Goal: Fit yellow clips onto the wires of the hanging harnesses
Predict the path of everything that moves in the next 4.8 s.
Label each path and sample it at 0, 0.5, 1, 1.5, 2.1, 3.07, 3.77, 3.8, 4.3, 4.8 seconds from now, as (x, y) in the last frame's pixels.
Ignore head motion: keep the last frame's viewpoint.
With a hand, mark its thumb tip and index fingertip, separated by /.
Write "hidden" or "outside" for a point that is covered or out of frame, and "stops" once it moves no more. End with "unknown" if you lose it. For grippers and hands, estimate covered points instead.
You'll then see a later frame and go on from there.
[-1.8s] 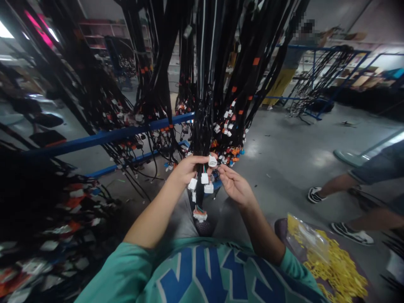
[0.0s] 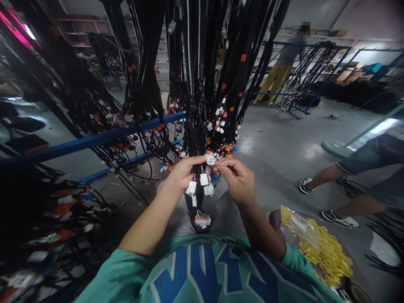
black wire harness bundle with white connectors: (198, 164) (199, 163) (198, 163) (195, 161) (168, 160) (137, 165) (153, 144) (157, 143) (186, 132) (186, 132)
black wire harness bundle with white connectors: hidden hidden hidden hidden hidden hidden (205, 138) (208, 139) (218, 160) (213, 170)
left hand: (208, 158)/(211, 159) (211, 158)/(216, 157) (215, 163)/(213, 160) (208, 165)/(208, 162) (174, 170)/(181, 166) (142, 172)/(158, 161) (165, 151)/(159, 147) (167, 149)/(162, 145) (210, 161)/(212, 163) (221, 175)/(230, 181)
right hand: (220, 166)/(217, 167) (217, 161)/(214, 163) (214, 163)/(214, 159) (209, 166)/(209, 166) (189, 136)/(178, 135) unknown

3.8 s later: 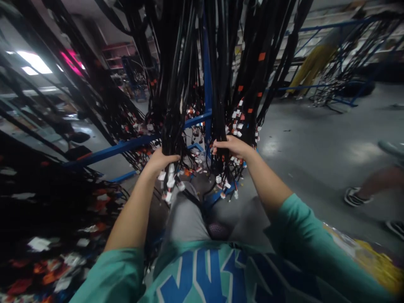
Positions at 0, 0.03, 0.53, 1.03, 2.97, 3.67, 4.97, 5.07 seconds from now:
black wire harness bundle with white connectors: (171, 150) (174, 148) (201, 136) stops
black wire harness bundle with white connectors: (220, 143) (223, 143) (235, 166) (229, 176) (241, 174) (241, 179) (239, 186) (239, 186)
left hand: (181, 157)/(176, 152) (183, 155)/(179, 150) (225, 166)/(229, 168) (238, 182)/(248, 188) (249, 186)/(251, 188) (256, 192)/(254, 191) (257, 189)/(254, 196) (258, 190)/(254, 196)
right hand: (214, 144)/(215, 146) (218, 146)/(218, 147) (232, 146)/(225, 157) (225, 143)/(216, 150) (348, 257)/(342, 255) (309, 227)/(305, 226) (262, 201)/(257, 203) (262, 201)/(257, 203)

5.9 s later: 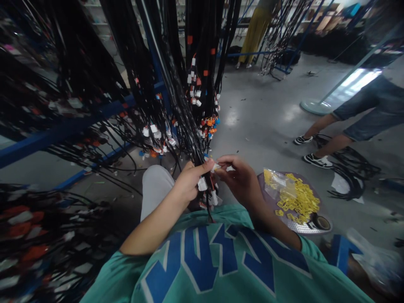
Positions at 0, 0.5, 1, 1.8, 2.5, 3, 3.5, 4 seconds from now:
black wire harness bundle with white connectors: (198, 159) (197, 157) (194, 155) (194, 160) (200, 150) (202, 149) (198, 148) (196, 151)
left hand: (219, 161)/(213, 165) (218, 157)/(211, 163) (213, 155)/(213, 153) (211, 167)/(208, 166) (215, 160)/(213, 159) (214, 157)/(214, 158) (212, 161)/(210, 160) (210, 163)/(210, 160)
right hand: (216, 169)/(215, 165) (215, 163)/(213, 165) (209, 174)/(206, 168) (215, 170)/(219, 164) (276, 200)/(271, 194) (272, 186)/(274, 190) (278, 190)/(276, 191) unknown

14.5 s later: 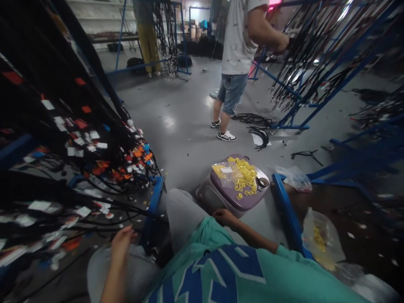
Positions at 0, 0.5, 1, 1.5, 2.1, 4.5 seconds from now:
right hand: (215, 218)/(213, 220) (222, 208)/(220, 210) (246, 201)/(242, 203) (231, 203)/(229, 204) (215, 204)/(213, 205) (203, 197)/(202, 202)

